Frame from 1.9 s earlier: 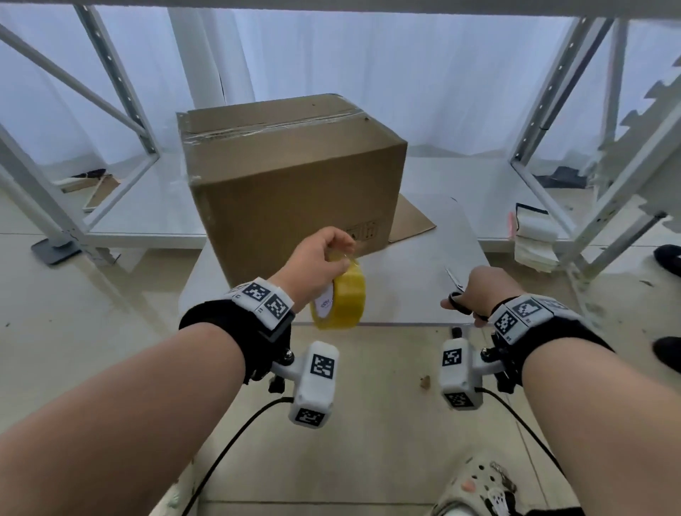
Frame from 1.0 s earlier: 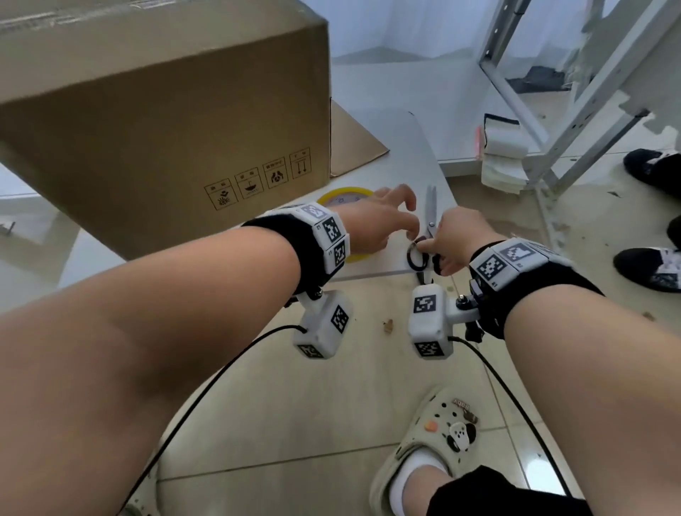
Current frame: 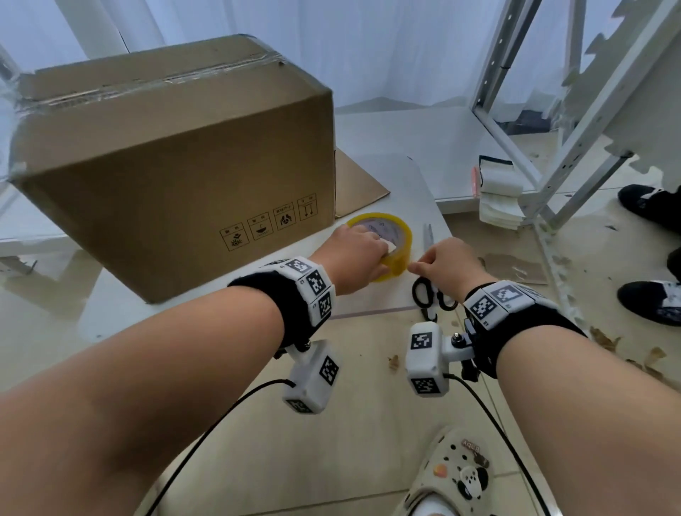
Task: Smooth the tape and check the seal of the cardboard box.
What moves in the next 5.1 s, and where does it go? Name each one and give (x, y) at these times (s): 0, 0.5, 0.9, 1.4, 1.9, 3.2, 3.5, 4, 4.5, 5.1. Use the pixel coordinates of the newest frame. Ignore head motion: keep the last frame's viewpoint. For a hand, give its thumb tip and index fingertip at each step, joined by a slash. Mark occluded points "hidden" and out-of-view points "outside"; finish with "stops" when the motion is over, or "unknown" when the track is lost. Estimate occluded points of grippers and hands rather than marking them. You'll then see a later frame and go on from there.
large brown cardboard box: (186, 160) (186, 160) (186, 160) (186, 160) (151, 156) (160, 158) (155, 168) (144, 168) (156, 164) (156, 164)
yellow tape roll: (380, 244) (399, 225) (360, 228) stops
left hand: (390, 262)/(383, 256) (402, 240)/(399, 216) (254, 197)/(263, 182) outside (41, 191)/(58, 153) (80, 159)/(70, 113) (96, 179)/(75, 134) outside outside/(4, 169) outside
right hand: (406, 263)/(413, 271) (449, 234)/(441, 214) (316, 199)/(304, 166) (168, 189)/(113, 119) (158, 147)/(122, 131) (159, 169)/(145, 168) (187, 160)/(192, 167) (45, 185)/(44, 150) (13, 174)/(15, 170) (26, 192)/(30, 190)

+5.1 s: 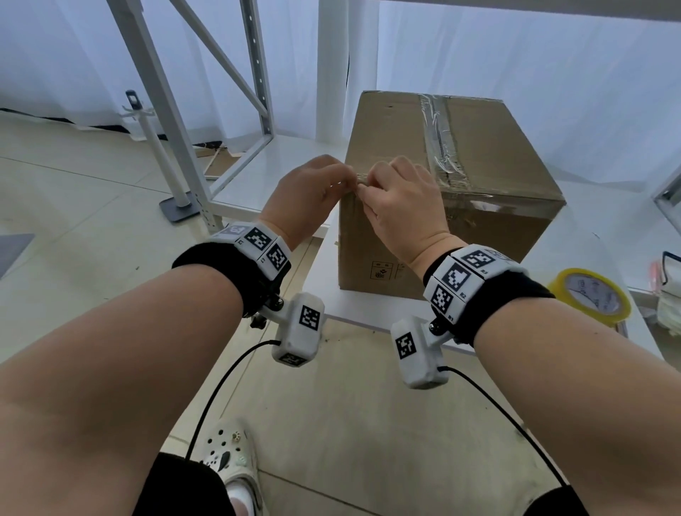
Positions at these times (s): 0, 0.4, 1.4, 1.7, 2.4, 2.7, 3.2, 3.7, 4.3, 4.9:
left hand: (348, 182)/(354, 181) (383, 163)/(386, 162) (394, 177)/(401, 163) (403, 174)/(400, 169) (404, 205)/(395, 175) (400, 189)/(396, 174) (449, 175)/(427, 170) (437, 202)/(425, 171) (478, 181)/(456, 176) (500, 181)/(460, 169)
right hand: (366, 195)/(368, 194) (411, 165)/(404, 157) (421, 208)/(423, 185) (424, 200)/(427, 205) (410, 186)/(422, 159) (407, 206)/(421, 165) (460, 176)/(454, 180) (450, 192)/(465, 180) (501, 178)/(489, 181) (549, 173)/(532, 157)

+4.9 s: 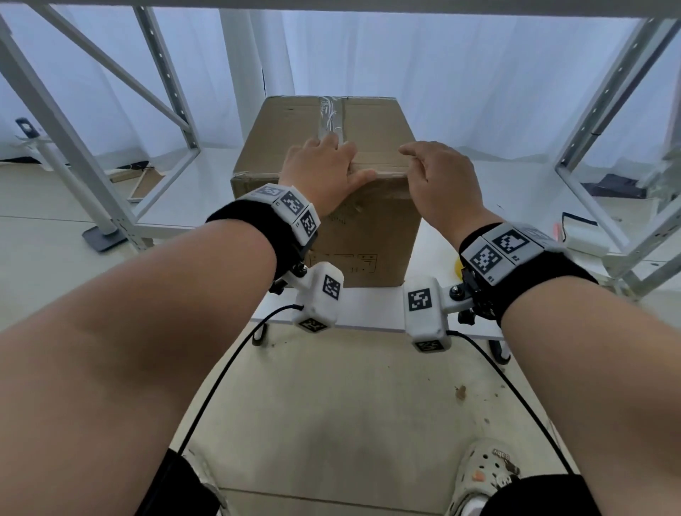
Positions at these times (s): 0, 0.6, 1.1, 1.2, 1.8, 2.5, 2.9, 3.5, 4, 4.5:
left hand: (375, 169)/(345, 162) (386, 172)/(347, 162) (382, 200)/(352, 154) (394, 193)/(387, 149) (412, 180)/(422, 160) (417, 179)/(424, 157) (426, 188)/(413, 168) (389, 179)/(389, 151) (388, 185)/(386, 155) (388, 186)/(386, 155)
right hand: (412, 156)/(400, 144) (437, 158)/(424, 151) (447, 165)/(452, 164) (428, 187)/(450, 173) (440, 205)/(433, 203) (431, 213)/(421, 216) (422, 228)/(411, 219) (441, 193)/(427, 170) (423, 191)/(416, 185) (419, 197)/(415, 198)

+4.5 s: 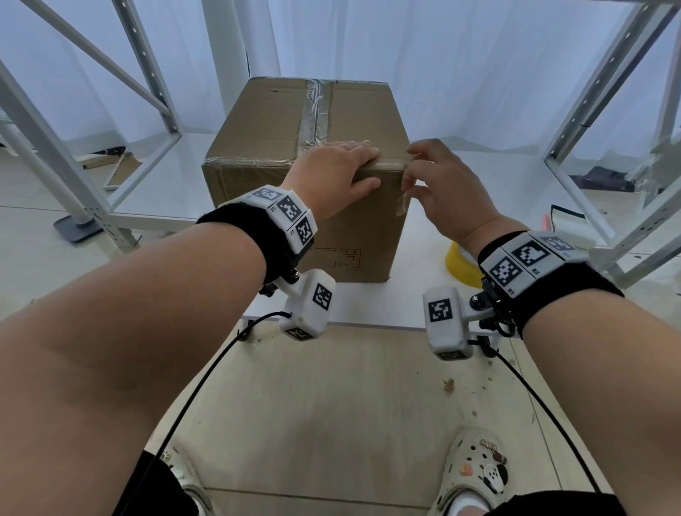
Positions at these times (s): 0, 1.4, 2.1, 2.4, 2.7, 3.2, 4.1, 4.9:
large brown cardboard box: (311, 179) (311, 179) (312, 175) (314, 173) (313, 174) (307, 172) (308, 265) (281, 87)
left hand: (378, 176)/(376, 144) (342, 174)/(349, 142) (250, 168)/(247, 141) (212, 110)/(220, 151) (232, 141)/(227, 170) (209, 280)/(184, 259) (156, 84)/(147, 148) (112, 79)/(8, 77)
right hand: (410, 189)/(406, 189) (399, 172)/(398, 156) (371, 166)/(370, 145) (377, 124)/(400, 118) (369, 150)/(406, 159) (364, 281)/(419, 255) (435, 64)/(452, 138) (358, 102)/(447, 107)

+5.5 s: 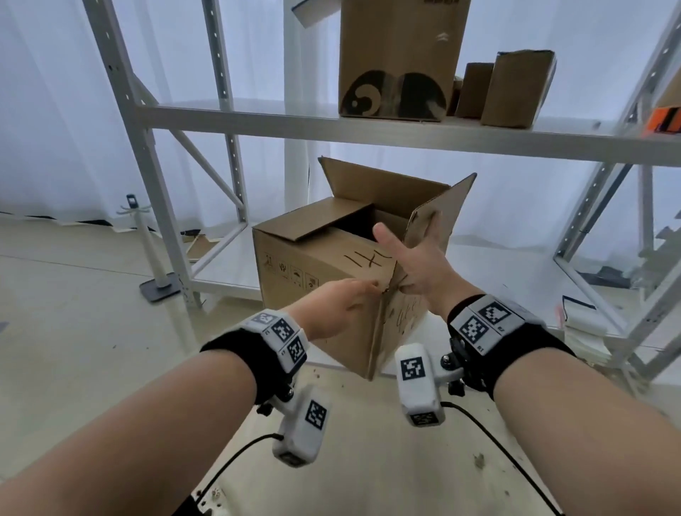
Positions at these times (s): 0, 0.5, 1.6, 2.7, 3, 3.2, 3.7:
large brown cardboard box: (356, 271) (362, 260) (374, 248) (368, 243) (362, 243) (360, 245) (372, 244)
left hand: (362, 302)/(382, 286) (321, 250)/(291, 221) (325, 238)/(301, 227) (332, 225)/(305, 223) (283, 203)/(276, 208) (286, 195)/(282, 218) (307, 183)/(292, 157)
right hand: (371, 229)/(439, 213) (439, 246)/(442, 220) (451, 245)/(468, 235) (389, 235)/(417, 221) (350, 220)/(376, 212) (351, 206)/(375, 195) (380, 184)/(373, 174)

